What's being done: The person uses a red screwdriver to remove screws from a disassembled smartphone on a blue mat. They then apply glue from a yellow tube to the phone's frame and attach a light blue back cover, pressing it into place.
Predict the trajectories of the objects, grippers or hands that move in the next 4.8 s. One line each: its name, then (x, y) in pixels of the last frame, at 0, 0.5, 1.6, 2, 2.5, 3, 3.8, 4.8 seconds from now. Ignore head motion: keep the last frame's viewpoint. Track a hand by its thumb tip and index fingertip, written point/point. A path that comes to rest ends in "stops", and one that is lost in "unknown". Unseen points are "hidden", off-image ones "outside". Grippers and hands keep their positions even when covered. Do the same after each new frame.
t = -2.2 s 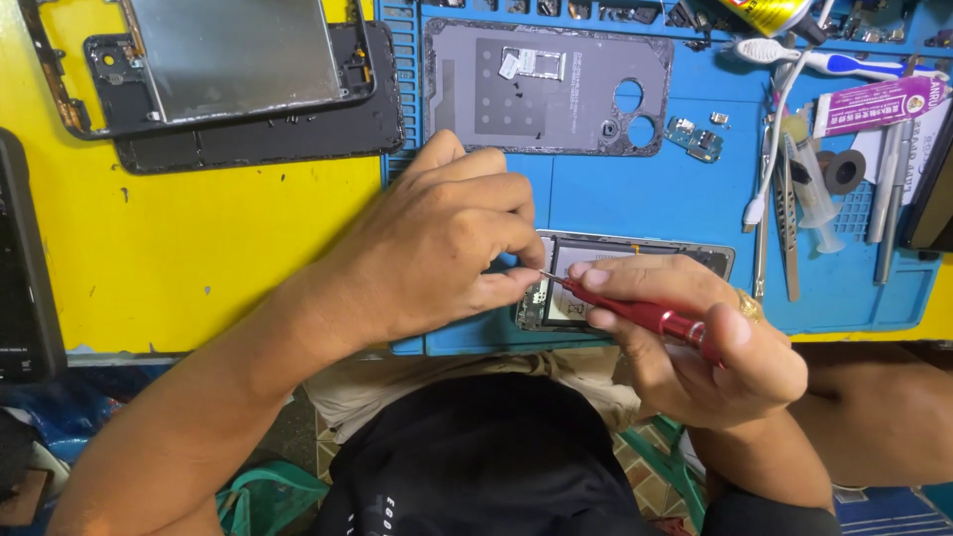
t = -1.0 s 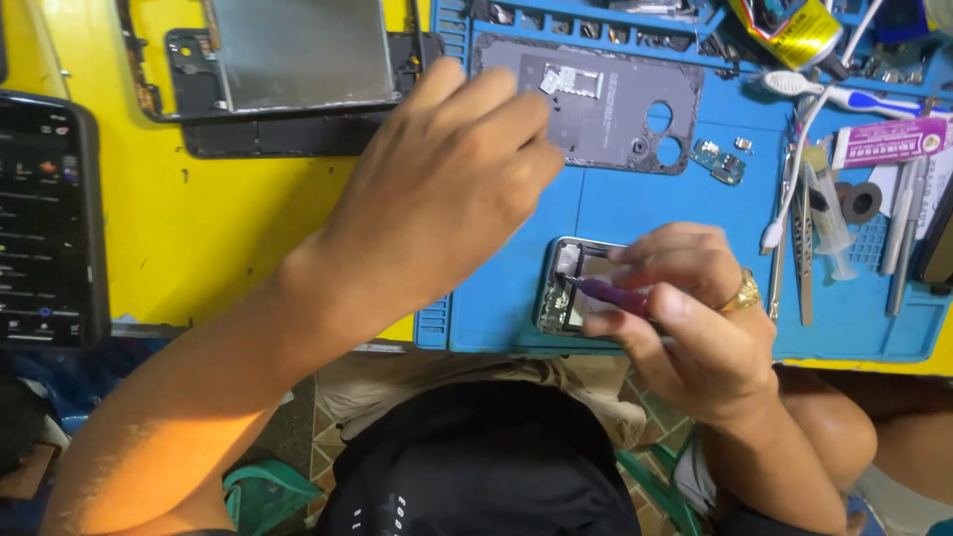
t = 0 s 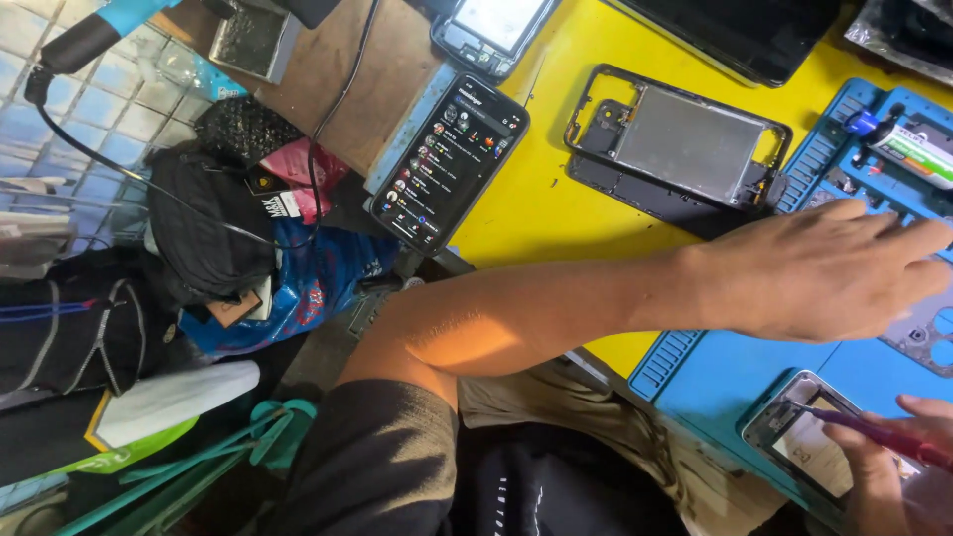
red screwdriver: (886, 435) (890, 450) (890, 471) (871, 454) (853, 461) (845, 450) (846, 455) (892, 520)
opened smartphone with white battery: (826, 454) (826, 454) (880, 443) (882, 457) (882, 457) (882, 457) (872, 440) (900, 460)
left hand: (902, 302)/(900, 285) (774, 381)/(780, 388) (755, 392)/(757, 408) (814, 335)/(817, 348) (858, 257)/(841, 275) (928, 280)/(911, 262) (754, 417)/(766, 418) (759, 440)/(751, 454)
right hand: (845, 421)/(888, 407) (836, 410)/(854, 417) (872, 479)/outside (847, 475)/(949, 475) (822, 468)/(883, 474) (816, 450)/(902, 464) (818, 452)/(877, 454) (880, 535)/outside

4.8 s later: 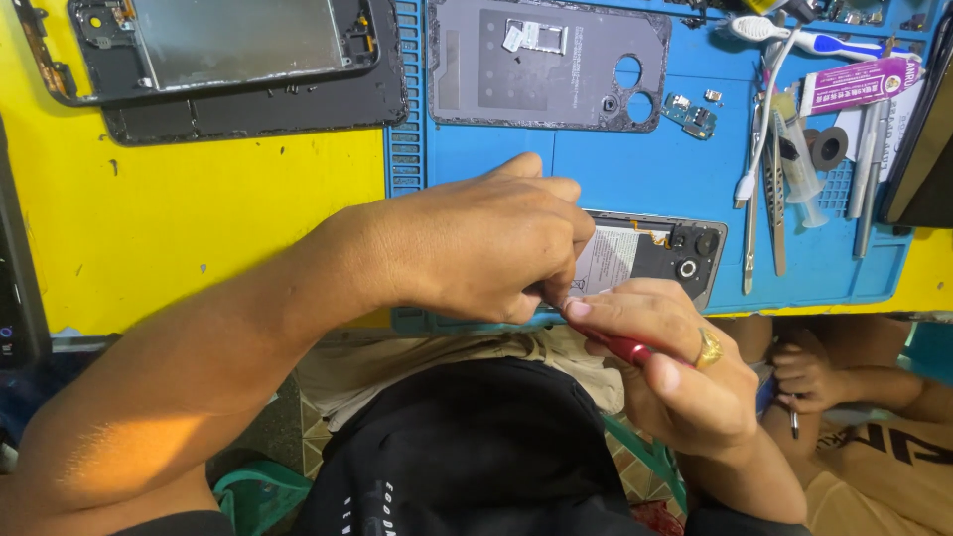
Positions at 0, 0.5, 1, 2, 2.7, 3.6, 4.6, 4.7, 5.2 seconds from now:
red screwdriver: (621, 347) (597, 338) (588, 336) (579, 325) (590, 332) (611, 350) (589, 330) (595, 311) (584, 319)
opened smartphone with white battery: (625, 261) (622, 265) (622, 265) (622, 265) (621, 258) (620, 259) (603, 270) (600, 273) (611, 275)
left hand: (532, 303)/(533, 320) (552, 274)/(555, 276) (501, 29)/(476, 35) (566, 73)/(547, 50) (522, 308)/(517, 311) (504, 299)/(513, 318) (524, 264)/(530, 279) stops
right hand: (629, 355)/(647, 362) (601, 341)/(638, 365) (567, 350)/(604, 371) (557, 335)/(599, 342) (591, 337)/(578, 325) (608, 347)/(640, 363) (581, 335)/(594, 321) (574, 333)/(605, 310) (549, 341)/(588, 325)

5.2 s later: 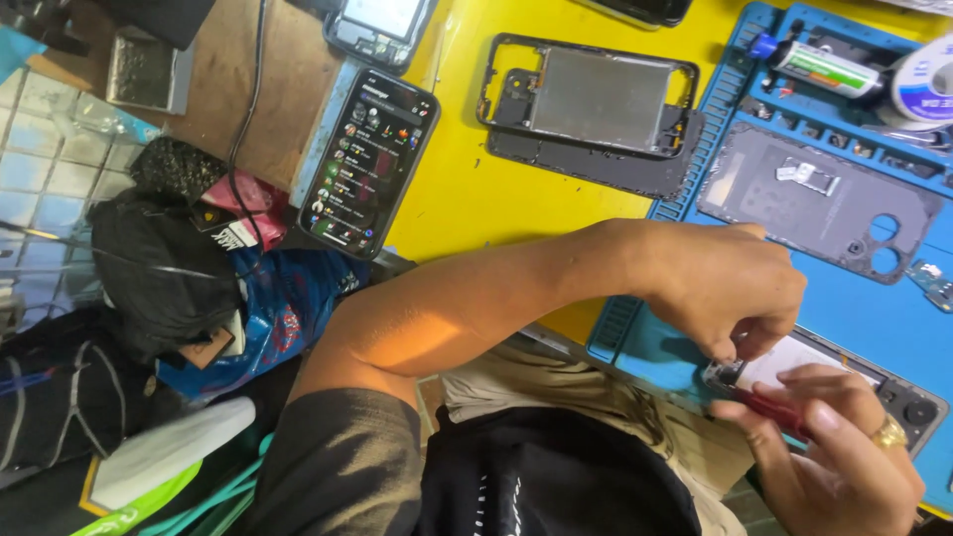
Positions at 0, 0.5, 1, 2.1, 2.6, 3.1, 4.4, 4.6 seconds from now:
red screwdriver: (777, 411) (735, 419) outside outside stops
opened smartphone with white battery: (826, 380) (830, 383) (854, 405) (926, 432) (814, 382) (792, 381) (786, 374) (786, 374)
SIM card tray: (809, 176) (809, 176) (809, 176) (809, 176) (812, 184) (783, 190) (759, 276) (768, 272)
left hand: (724, 348)/(731, 358) (720, 350)/(727, 365) (788, 422)/(839, 356) (868, 463)/(881, 390) (811, 184)/(824, 159) (803, 196)/(812, 173) (780, 268)/(770, 256) (806, 250)/(809, 241)
right hand: (735, 414)/(818, 397) (726, 422)/(734, 409) outside (898, 472)/(937, 412) (819, 376)/(801, 328) (782, 400)/(811, 324) outside outside

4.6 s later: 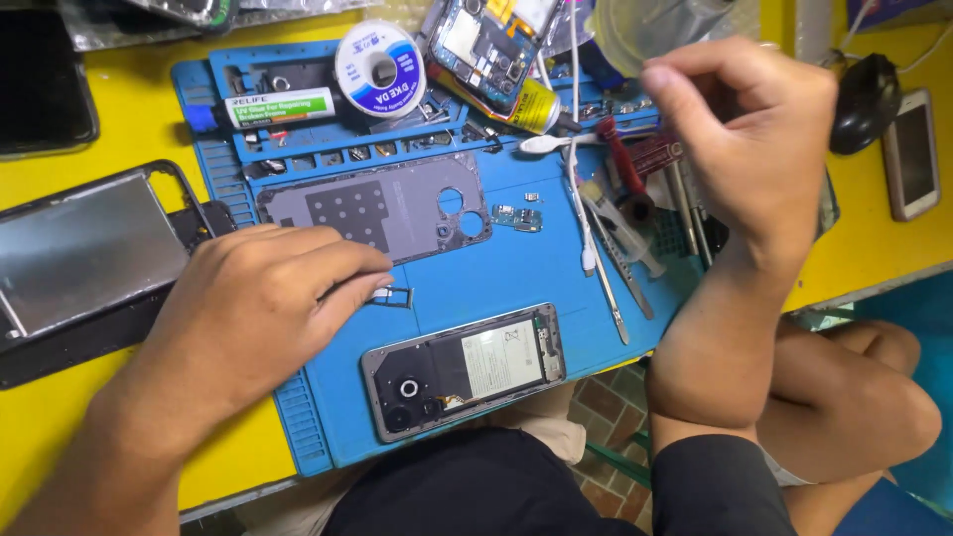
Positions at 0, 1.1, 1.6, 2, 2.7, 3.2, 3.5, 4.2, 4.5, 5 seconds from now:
opened smartphone with white battery: (463, 372) (463, 372) (463, 372) (463, 372) (463, 372) (463, 372) (448, 377) (450, 361) (450, 347) (460, 356)
yellow glue tube: (514, 103) (583, 135) (616, 162) (712, 157) (518, 437) (525, 357) (502, 355) (515, 371) (557, 387) (475, 421)
black glue cap: (567, 125) hidden (524, 152) hidden hidden (299, 408) hidden hidden hidden hidden
left hand: (381, 279)/(380, 268) (360, 227)/(355, 221) (373, 235)/(366, 234) (393, 252)/(385, 254) (360, 524)/(343, 475) (269, 415)/(290, 440) (318, 408)/(324, 382) (319, 411)/(316, 404) (320, 410)/(324, 390) (326, 405)/(335, 381)
right hand: (645, 71)/(648, 74) (571, 148)/(587, 116) (643, 151)/(652, 137) (751, 199)/(734, 179) (466, 454)/(451, 393) (484, 358)/(478, 324) (452, 346)/(442, 322) (466, 362)/(452, 344) (496, 362)/(504, 347) (431, 416)/(420, 400)

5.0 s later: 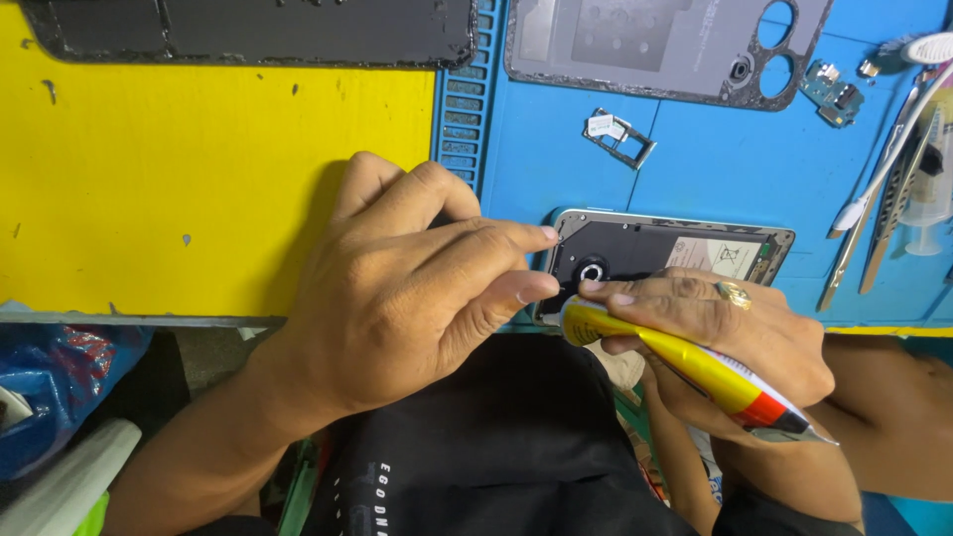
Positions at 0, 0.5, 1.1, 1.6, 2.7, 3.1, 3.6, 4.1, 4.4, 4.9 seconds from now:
opened smartphone with white battery: (663, 265) (664, 266) (667, 270) (653, 272) (641, 270) (634, 272) (631, 278) (634, 282) (641, 284) (642, 280)
yellow glue tube: (692, 362) (720, 368) (779, 374) (803, 379) (884, 379) (903, 350) (915, 310) (873, 307) (856, 299) (812, 283)
black glue cap: hidden hidden hidden (589, 361) (584, 346) (577, 348) (572, 352) (581, 348) stops
left hand: (555, 282)/(539, 246) (554, 276)/(533, 251) (555, 270)/(545, 239) (615, 400)/(553, 346) (609, 375)/(559, 328) (600, 374)/(551, 329) (594, 375)/(538, 339) (606, 375)/(542, 336) (608, 375)/(547, 335) (614, 375)/(547, 339)
right hand: (618, 330)/(615, 306) (661, 341)/(653, 308) (735, 354)/(710, 315) (761, 344)/(745, 306) (811, 335)/(821, 322) (848, 298)/(836, 288) (906, 323)/(856, 235) (858, 313)/(812, 233) (822, 315)/(788, 223) (756, 250)/(741, 202)

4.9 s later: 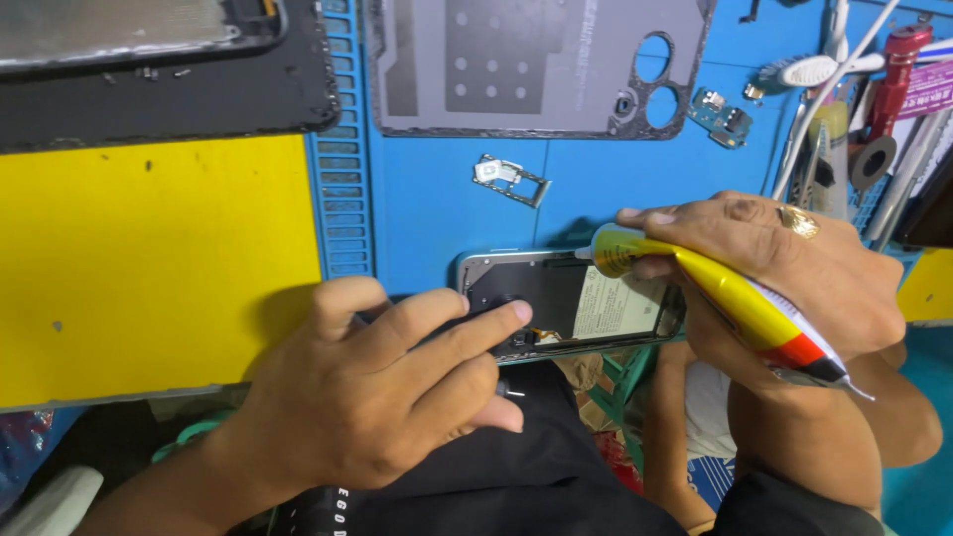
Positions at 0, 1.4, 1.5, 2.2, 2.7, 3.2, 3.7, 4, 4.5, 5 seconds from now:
yellow glue tube: (725, 298) (794, 426) (698, 522) (487, 429) (519, 458) (522, 457) (531, 450) (578, 424) outside outside
black glue cap: (500, 389) outside outside (605, 524) (656, 457) (637, 453) (619, 496) (656, 446) (888, 39) (932, 71)
phone back cover with camera holes: (533, 63) (533, 63) (533, 63) (533, 63) (533, 63) (533, 63) (533, 63) (533, 63) (533, 63) (672, 55)
left hand: (527, 417)/(463, 382) outside outside outside/(548, 472) (574, 506)/(504, 492) (577, 507)/(512, 493) (571, 508)/(499, 502) (609, 481)/(522, 458) (683, 219)/(698, 177) (636, 112)/(610, 108)
right hand: (673, 266)/(656, 220) (707, 410)/(725, 345) (619, 489)/(654, 453) (594, 454)/(606, 465) (672, 467)/(660, 422) (653, 459)/(654, 415) (614, 522)/(623, 480) (650, 477)/(671, 444) outside outside

